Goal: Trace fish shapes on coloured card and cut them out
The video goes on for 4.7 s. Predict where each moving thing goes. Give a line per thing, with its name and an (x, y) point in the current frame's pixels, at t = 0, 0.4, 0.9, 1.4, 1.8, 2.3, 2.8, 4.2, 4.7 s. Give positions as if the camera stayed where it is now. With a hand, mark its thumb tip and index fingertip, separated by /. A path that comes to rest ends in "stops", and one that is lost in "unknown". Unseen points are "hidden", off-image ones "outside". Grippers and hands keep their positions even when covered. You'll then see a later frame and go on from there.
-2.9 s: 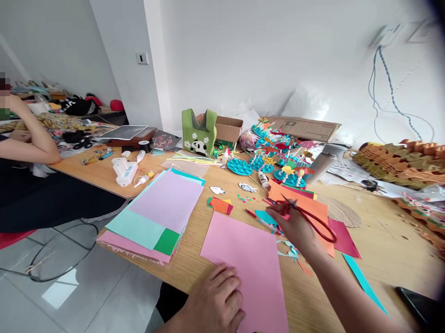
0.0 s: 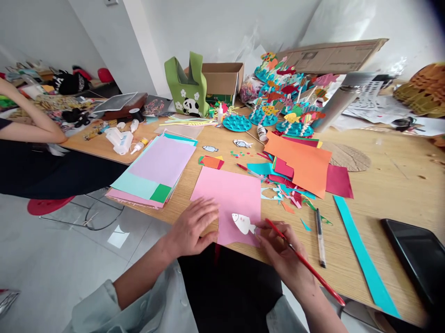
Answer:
red-handled scissors: (300, 258) (307, 256) (315, 259) (304, 248) (292, 236) (299, 241) (292, 257) (290, 256) (288, 242)
white paper fish template: (243, 224) (252, 217) (257, 215) (249, 213) (241, 213) (243, 214) (243, 213) (244, 195) (244, 194)
notched pink card sheet: (229, 201) (229, 208) (223, 215) (218, 214) (213, 211) stops
left hand: (218, 230)/(223, 214) (205, 231)/(211, 219) (207, 224)/(215, 216) (212, 234)/(216, 220) (227, 233)/(230, 220) (236, 234)/(239, 219) (236, 235)/(239, 218) (241, 216)/(237, 205) (245, 215)/(242, 205)
right hand: (259, 235)/(268, 238) (266, 233)/(279, 237) (268, 229)/(284, 237) (263, 223)/(274, 228) (259, 216)/(261, 219) (268, 217)/(269, 218) (266, 229)/(264, 230) (270, 228)/(264, 222) (271, 223)/(266, 213)

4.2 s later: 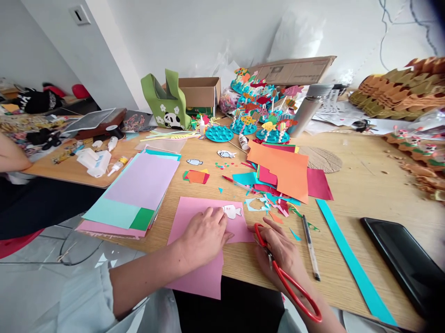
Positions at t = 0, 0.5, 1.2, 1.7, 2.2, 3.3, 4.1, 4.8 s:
red-handled scissors: (284, 277) (274, 257) (275, 194) (260, 171) (251, 197) stops
left hand: (230, 234)/(226, 222) (235, 233)/(231, 221) (221, 217)/(227, 214) (230, 230)/(233, 215) stops
right hand: (261, 245)/(254, 240) (261, 239)/(255, 229) (290, 205)/(284, 187) (259, 191)/(258, 169) (254, 210)/(252, 210) (250, 210)/(250, 214) (255, 212)/(252, 215) (257, 213)/(249, 212)

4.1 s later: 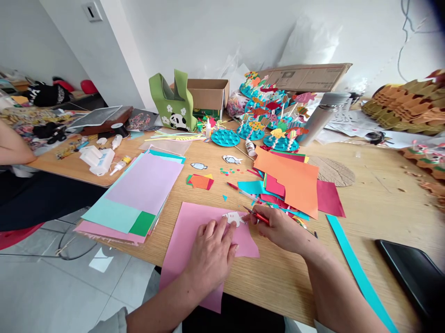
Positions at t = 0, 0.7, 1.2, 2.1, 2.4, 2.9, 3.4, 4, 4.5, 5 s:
red-handled scissors: (259, 216) (261, 217) (261, 217) (287, 268) (286, 272) (279, 281) stops
clear pen with black grip: (317, 289) (317, 289) (317, 289) (317, 289) (317, 289) (326, 277) (285, 281) (276, 278) (275, 276) (277, 280)
left hand: (235, 244)/(237, 224) (234, 243)/(237, 224) (241, 241)/(240, 221) (242, 237)/(241, 222) (239, 235)/(241, 220) (240, 232)/(241, 224) (235, 233)/(240, 221) (230, 237)/(240, 221) (231, 237)/(240, 221) (222, 235)/(239, 222)
right hand: (261, 225)/(258, 228) (263, 226)/(255, 225) (260, 224)/(253, 225) (285, 270)/(286, 269) (277, 274)/(282, 273) (325, 265)/(313, 244) (281, 267)/(277, 253) (274, 263)/(270, 252) stops

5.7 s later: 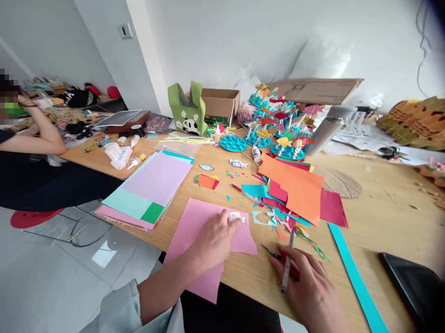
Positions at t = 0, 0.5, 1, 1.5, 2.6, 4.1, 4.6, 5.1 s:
white paper fish template: (238, 217) (238, 219) (241, 218) (237, 217) (237, 218) (233, 218) (234, 221) (239, 234)
clear pen with black grip: (288, 262) (247, 182) (222, 156) hidden (251, 164) (252, 215) (253, 216) (255, 219)
dark-outlined paper fish template: (207, 167) (207, 167) (207, 168) hidden (228, 178) stops
left hand: (224, 233)/(241, 222) (227, 236)/(238, 225) (235, 237)/(239, 226) (230, 236)/(237, 229) (223, 234)/(237, 220) (217, 234)/(236, 220) (214, 233)/(231, 225) (217, 236)/(234, 233)
right hand: (272, 261)/(279, 249) (234, 180)/(232, 181) (210, 166)/(214, 162) unknown

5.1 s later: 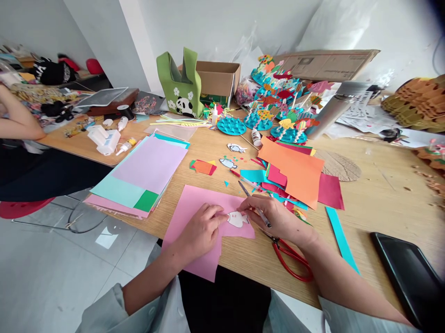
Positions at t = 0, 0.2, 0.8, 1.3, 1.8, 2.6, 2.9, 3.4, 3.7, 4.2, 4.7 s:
white paper fish template: (237, 219) (237, 220) (237, 226) (237, 227) (235, 226) (236, 227) (236, 227) (235, 227) (238, 226) (237, 226) (240, 229)
clear pen with black grip: (254, 204) (252, 206) (252, 205) (250, 196) (250, 196) (250, 196) (250, 196) (250, 196) (256, 189) (251, 195) (251, 194)
left hand: (215, 222)/(232, 218) (216, 222)/(232, 219) (217, 224)/(231, 229) (216, 224)/(230, 228) (211, 221)/(232, 208) (217, 225)/(236, 211) (217, 226)/(236, 212) (217, 225)/(237, 213) (220, 228)/(242, 219) (214, 225)/(234, 206) (226, 234)/(241, 226)
right hand: (249, 213)/(239, 214) (249, 216)/(238, 216) (245, 217)/(236, 215) (241, 220)/(230, 197) (241, 220)/(230, 194) (241, 220)/(231, 192) (241, 220)/(231, 193) (241, 221)/(231, 194) (244, 212)/(236, 188) (242, 220)/(231, 193) (240, 220)/(232, 192)

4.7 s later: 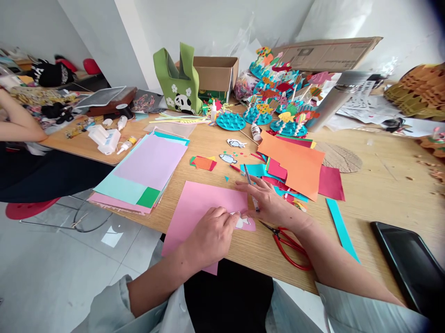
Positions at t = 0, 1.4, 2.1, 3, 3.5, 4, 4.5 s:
clear pen with black grip: (251, 188) (262, 170) (211, 166) (232, 171) (242, 151) (236, 154) (236, 154)
left hand: (227, 227)/(242, 219) (235, 238)/(242, 224) (237, 244)/(241, 224) (247, 241)/(241, 223) (248, 237)/(241, 224) (246, 241)/(241, 224) (244, 244)/(241, 224)
right hand: (241, 213)/(232, 186) (250, 193)/(244, 175) (231, 191)/(234, 197) (246, 191)/(239, 187) (252, 161)/(242, 157) (239, 171)/(243, 174) (249, 171)/(244, 169)

